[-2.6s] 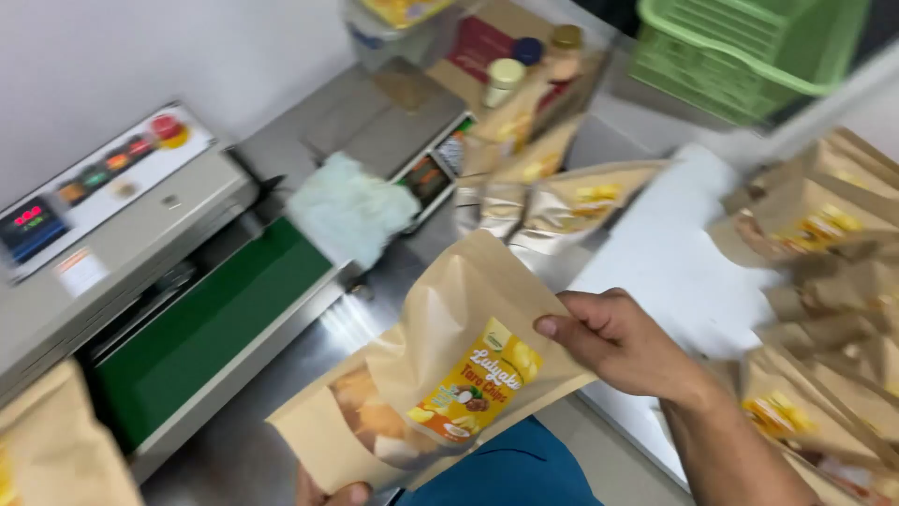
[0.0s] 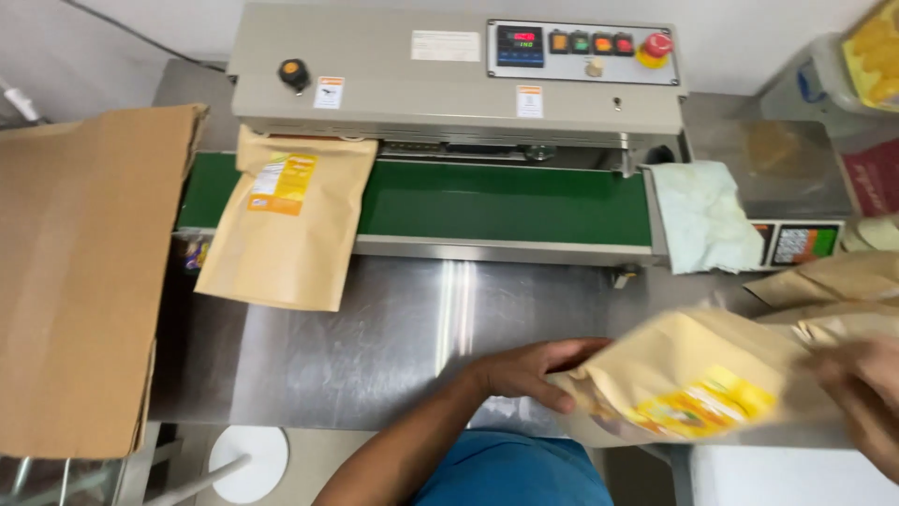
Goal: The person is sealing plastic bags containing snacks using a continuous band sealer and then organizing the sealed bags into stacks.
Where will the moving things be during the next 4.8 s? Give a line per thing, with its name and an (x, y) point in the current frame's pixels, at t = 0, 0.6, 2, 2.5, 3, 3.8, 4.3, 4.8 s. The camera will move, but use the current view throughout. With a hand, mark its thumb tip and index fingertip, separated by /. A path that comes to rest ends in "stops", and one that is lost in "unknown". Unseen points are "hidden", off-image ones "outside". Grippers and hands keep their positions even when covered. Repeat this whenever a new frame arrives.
kraft paper chip pouch with yellow label: (288, 218) (288, 218) (288, 218) (288, 218) (288, 218) (288, 218) (169, 205) (158, 205)
kraft paper chip pouch with yellow label: (695, 379) (636, 347) (593, 220) (580, 214) (568, 214) (521, 225) stops
left hand: (568, 410)/(617, 346) (567, 361)/(590, 350) (569, 228)/(573, 215) (561, 230)/(560, 214) (547, 238)/(534, 228) (353, 302)/(355, 302) (109, 276)/(161, 284) (148, 323)/(159, 331)
right hand: (822, 370)/(801, 364) (735, 232)/(782, 200) (644, 251)/(644, 239) (628, 246)/(625, 228) (617, 256)/(618, 234) (697, 356)/(689, 342) unknown

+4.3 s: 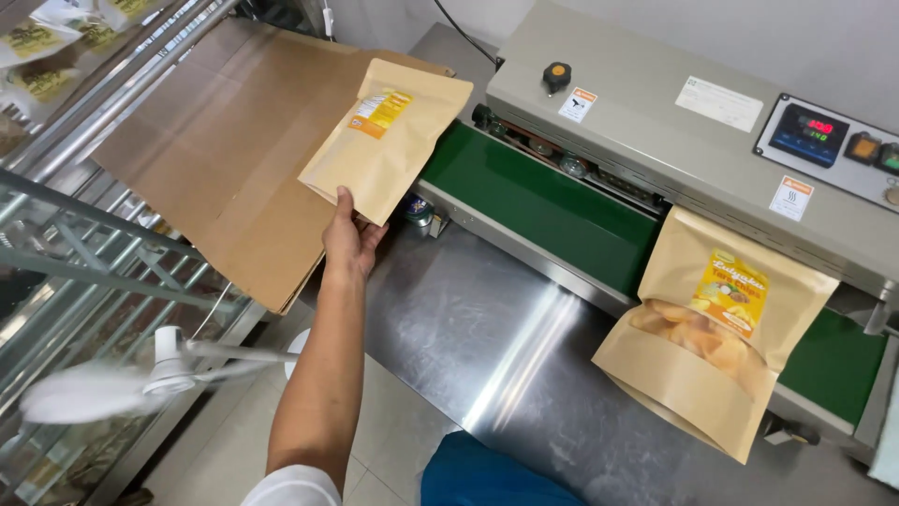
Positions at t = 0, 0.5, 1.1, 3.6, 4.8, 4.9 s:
kraft paper chip pouch with yellow label: outside outside outside outside (821, 411) (816, 406)
left hand: (337, 179)/(358, 201) (338, 227)/(340, 237) (603, 505)/(604, 493) (669, 498)/outside (766, 381)/(782, 387) (763, 377)/(779, 382)

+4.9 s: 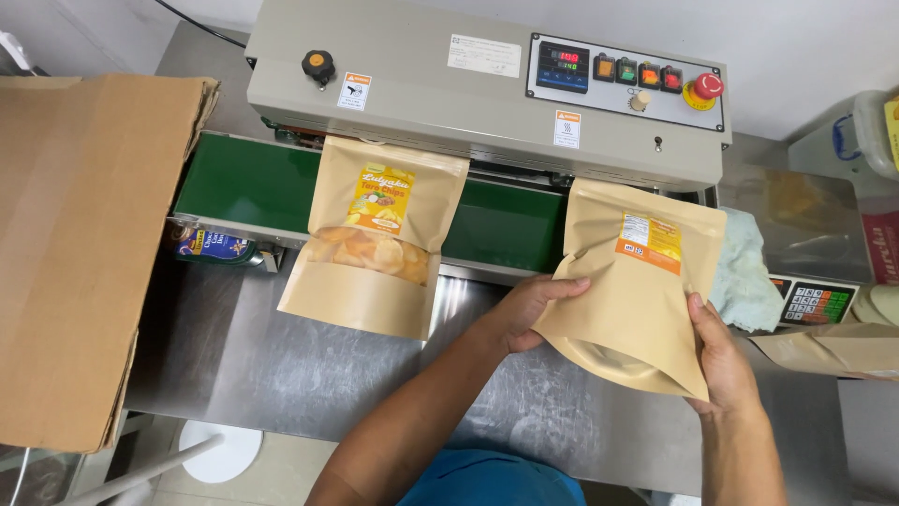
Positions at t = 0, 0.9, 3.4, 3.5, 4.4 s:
kraft paper chip pouch with yellow label: (636, 285) (600, 269) (522, 267) stops
kraft paper chip pouch with yellow label: (832, 351) (832, 351) (724, 435) (746, 468) (691, 384)
left hand: (589, 285)/(603, 282) (563, 288)/(574, 279) (703, 478)/(712, 437) (685, 449)/(721, 457) (632, 383)/(653, 386)
right hand: (691, 297)/(666, 280) (653, 285)/(628, 272) (832, 407)/(817, 376) (853, 408)/(840, 386) (749, 448)/(733, 388)

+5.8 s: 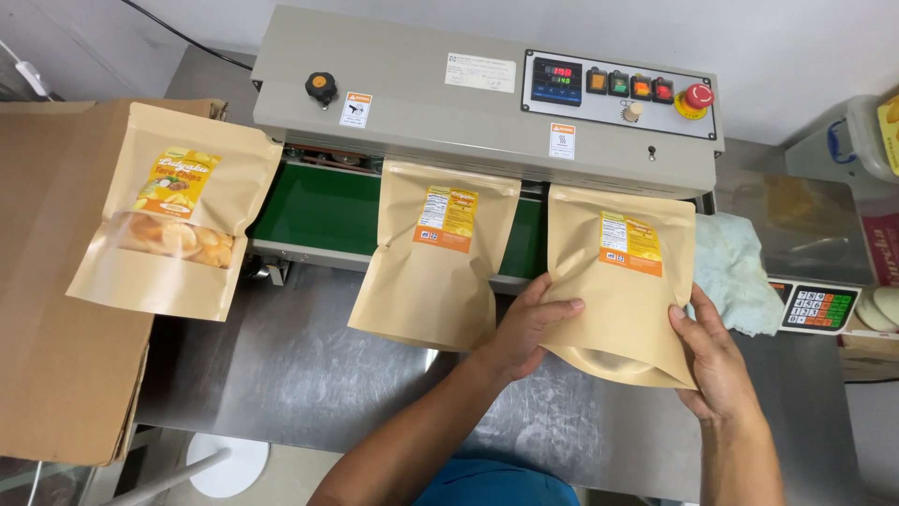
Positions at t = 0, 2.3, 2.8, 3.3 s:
kraft paper chip pouch with yellow label: (176, 208) (78, 226) (22, 233) outside
kraft paper chip pouch with yellow label: (621, 284) (528, 275) stops
left hand: (581, 304)/(581, 275) (118, 270)/(141, 289) (52, 392)/(55, 379) (515, 458)/(514, 447)

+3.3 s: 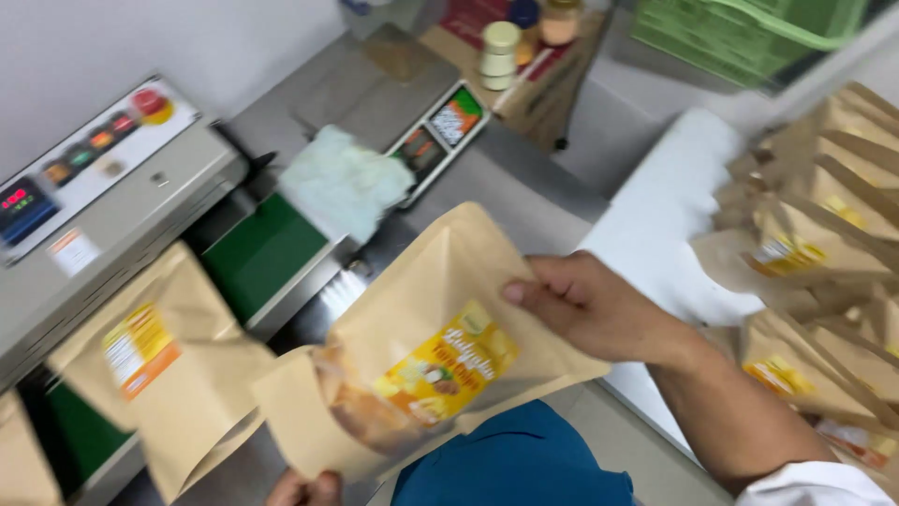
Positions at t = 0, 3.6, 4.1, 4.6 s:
kraft paper chip pouch with yellow label: (17, 457) outside outside (413, 352)
left hand: (326, 474)/(331, 462) outside outside (335, 485)/(328, 449)

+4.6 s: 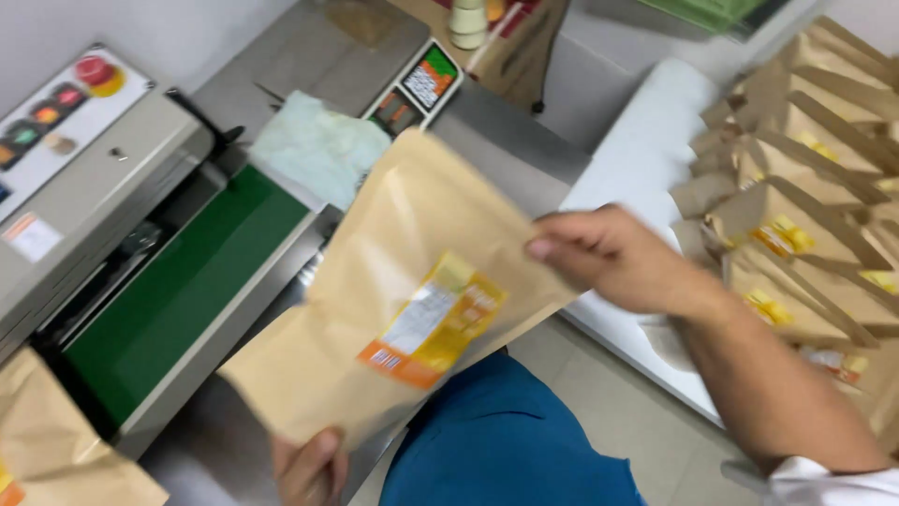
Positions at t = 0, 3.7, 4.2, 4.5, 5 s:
kraft paper chip pouch with yellow label: (400, 302) hidden hidden (706, 234) (706, 234)
kraft paper chip pouch with yellow label: (56, 450) outside outside outside (540, 311)
left hand: (335, 433)/(324, 403) outside outside unknown

